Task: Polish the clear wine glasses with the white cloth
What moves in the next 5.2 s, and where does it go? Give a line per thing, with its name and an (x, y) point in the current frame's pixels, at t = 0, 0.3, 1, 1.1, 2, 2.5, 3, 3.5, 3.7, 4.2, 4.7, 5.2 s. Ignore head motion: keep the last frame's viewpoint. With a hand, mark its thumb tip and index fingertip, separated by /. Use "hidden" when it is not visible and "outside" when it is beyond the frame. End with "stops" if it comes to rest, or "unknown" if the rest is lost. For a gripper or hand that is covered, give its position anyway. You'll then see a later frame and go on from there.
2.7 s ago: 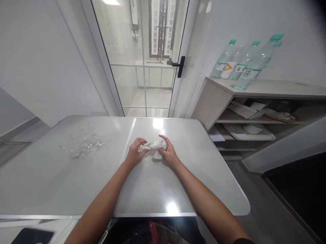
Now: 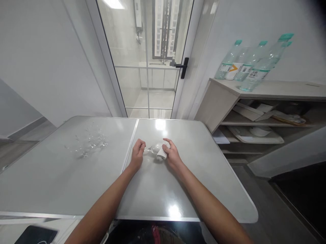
white cloth: (162, 152) (164, 149) (169, 144) (172, 142) (163, 155) (161, 153) (161, 151) (162, 149) (160, 150) (165, 150) (165, 149) (163, 147)
clear wine glass: (154, 150) (152, 151) (159, 147) (158, 144) (160, 149) (160, 148) (161, 148) (164, 148) (162, 149) (161, 146) (162, 146) (164, 148)
left hand: (145, 143)/(145, 148) (142, 142)/(141, 147) (153, 149)/(152, 152) (151, 148)/(151, 151) (155, 152)/(152, 158) (154, 154)/(150, 158) (154, 152)/(151, 157) (159, 154)/(155, 160) (159, 152)/(156, 158) (154, 149)/(151, 154) (156, 152)/(153, 158) (159, 155)/(157, 160)
right hand: (162, 145)/(163, 139) (156, 156)/(154, 147) (167, 144)/(172, 135) (172, 142)/(178, 134) (171, 147)/(162, 138) (165, 153)/(163, 138) (166, 151)/(163, 138) (164, 149)/(164, 140) (166, 145)/(164, 141) (173, 150)/(165, 138) (165, 150)/(165, 137) (169, 144)/(168, 138)

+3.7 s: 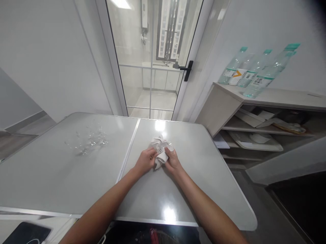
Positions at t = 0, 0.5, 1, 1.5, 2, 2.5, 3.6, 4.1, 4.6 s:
white cloth: (161, 152) (166, 152) (166, 151) (164, 149) (162, 151) (162, 151) (156, 164) (153, 166) (159, 156)
clear wine glass: (162, 150) (161, 148) (163, 148) (165, 150) (164, 150) (166, 149) (155, 152) (153, 150) (146, 145)
left hand: (160, 154)/(156, 159) (154, 150)/(151, 155) (157, 154)/(153, 160) (159, 157)/(157, 162) (160, 157)/(156, 162) (163, 157)/(160, 163) (154, 149)/(156, 144) (152, 149)/(153, 141) (140, 143)/(144, 136)
right hand: (167, 147)/(165, 143) (173, 153)/(166, 140) (166, 153)/(166, 139) (170, 146)/(169, 140) (165, 149)/(167, 141) (165, 152)/(165, 142) (156, 159)/(156, 159) (154, 157)/(153, 157) (167, 150)/(160, 148)

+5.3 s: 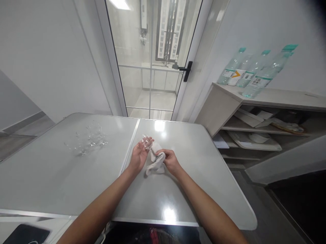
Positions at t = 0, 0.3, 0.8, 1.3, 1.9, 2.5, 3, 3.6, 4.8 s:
white cloth: (156, 161) (158, 155) (163, 155) (167, 154) (155, 161) (176, 166) (170, 156) (168, 157) (153, 167)
clear wine glass: (149, 145) (146, 143) (157, 159) (156, 154) (150, 146) (154, 145) (174, 139) (181, 138) (180, 138)
clear wine glass: (101, 138) (101, 138) (101, 138) (101, 138) (101, 138) (101, 138) (101, 138) (102, 137) (157, 144)
left hand: (141, 141)/(148, 138) (140, 143)/(142, 137) (161, 165)/(159, 153) (159, 160)/(154, 146) (154, 149)/(148, 139) (156, 150)/(149, 138) (123, 136)/(118, 131) (111, 136)/(105, 133) (153, 147)/(153, 143)
right hand: (156, 158)/(156, 156) (160, 151)/(159, 144) (161, 151)/(161, 146) (166, 150)/(167, 149) (159, 166)/(148, 155) (158, 164)/(151, 155) (173, 154)/(170, 148) (173, 150)/(171, 149) (153, 158)/(151, 157)

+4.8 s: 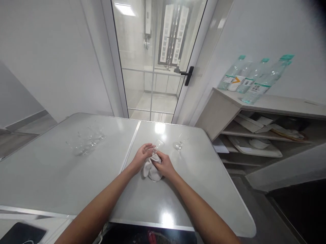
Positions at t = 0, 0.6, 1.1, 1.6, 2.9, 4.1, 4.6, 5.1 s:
white cloth: (152, 169) (160, 163) (157, 163) (158, 158) (157, 158) (166, 154) (170, 149) (166, 156)
clear wine glass: (156, 146) (146, 144) (146, 144) (151, 150) (151, 154) (159, 153) (160, 151) (163, 156)
left hand: (153, 149)/(153, 145) (152, 150)/(149, 146) (149, 148)/(146, 145) (150, 154)/(152, 146) (147, 145)/(145, 151) (153, 154)/(151, 161) (153, 153)/(153, 157) (155, 158)/(154, 164)
right hand: (152, 160)/(151, 159) (162, 155)/(162, 152) (160, 157)/(158, 153) (163, 152)/(160, 152) (155, 162)/(152, 151) (163, 156)/(163, 145) (169, 152)/(170, 143) (172, 148)/(163, 149)

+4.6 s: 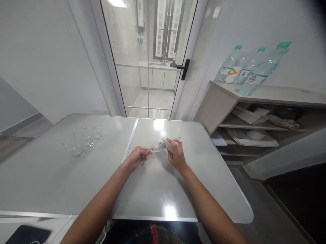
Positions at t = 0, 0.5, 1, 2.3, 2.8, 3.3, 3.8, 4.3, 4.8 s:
white cloth: (169, 145) (165, 152) (163, 156) (163, 154) (166, 159) (156, 151) (153, 155) (153, 162) (156, 163)
clear wine glass: (159, 147) (162, 152) (160, 156) (160, 154) (162, 154) (159, 144) (155, 145) (151, 149) (152, 148)
left hand: (152, 150)/(152, 154) (155, 154)/(154, 160) (154, 155)/(149, 161) (150, 156)/(151, 159) (155, 156)/(156, 158) (158, 149)/(157, 157) (151, 147)/(154, 143) (149, 146)/(153, 143) (153, 148)/(152, 142)
right hand: (168, 148)/(169, 139) (171, 144)/(162, 145) (161, 156)/(158, 149) (171, 144)/(163, 147) (165, 146)/(162, 148) (160, 148)/(158, 146) (156, 150)/(153, 151) (155, 160)/(152, 157) (154, 156)/(153, 159)

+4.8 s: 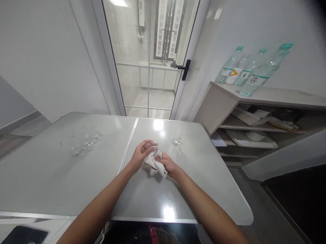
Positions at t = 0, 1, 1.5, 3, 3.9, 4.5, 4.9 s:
white cloth: (155, 164) (155, 162) (163, 149) (154, 161) (165, 153) (165, 153) (153, 162)
clear wine glass: (152, 148) (148, 148) (145, 143) (148, 147) (168, 136) stops
left hand: (153, 148)/(152, 142) (153, 149)/(150, 140) (145, 148)/(143, 135) (154, 149)/(147, 138) (149, 144)/(147, 139) (148, 144)/(148, 141) (130, 136)/(129, 134)
right hand: (154, 156)/(153, 160) (151, 157)/(153, 157) (167, 143)/(166, 144) (155, 169)/(148, 158) (167, 154)/(166, 147) (168, 155)/(166, 147) (151, 164)/(151, 160)

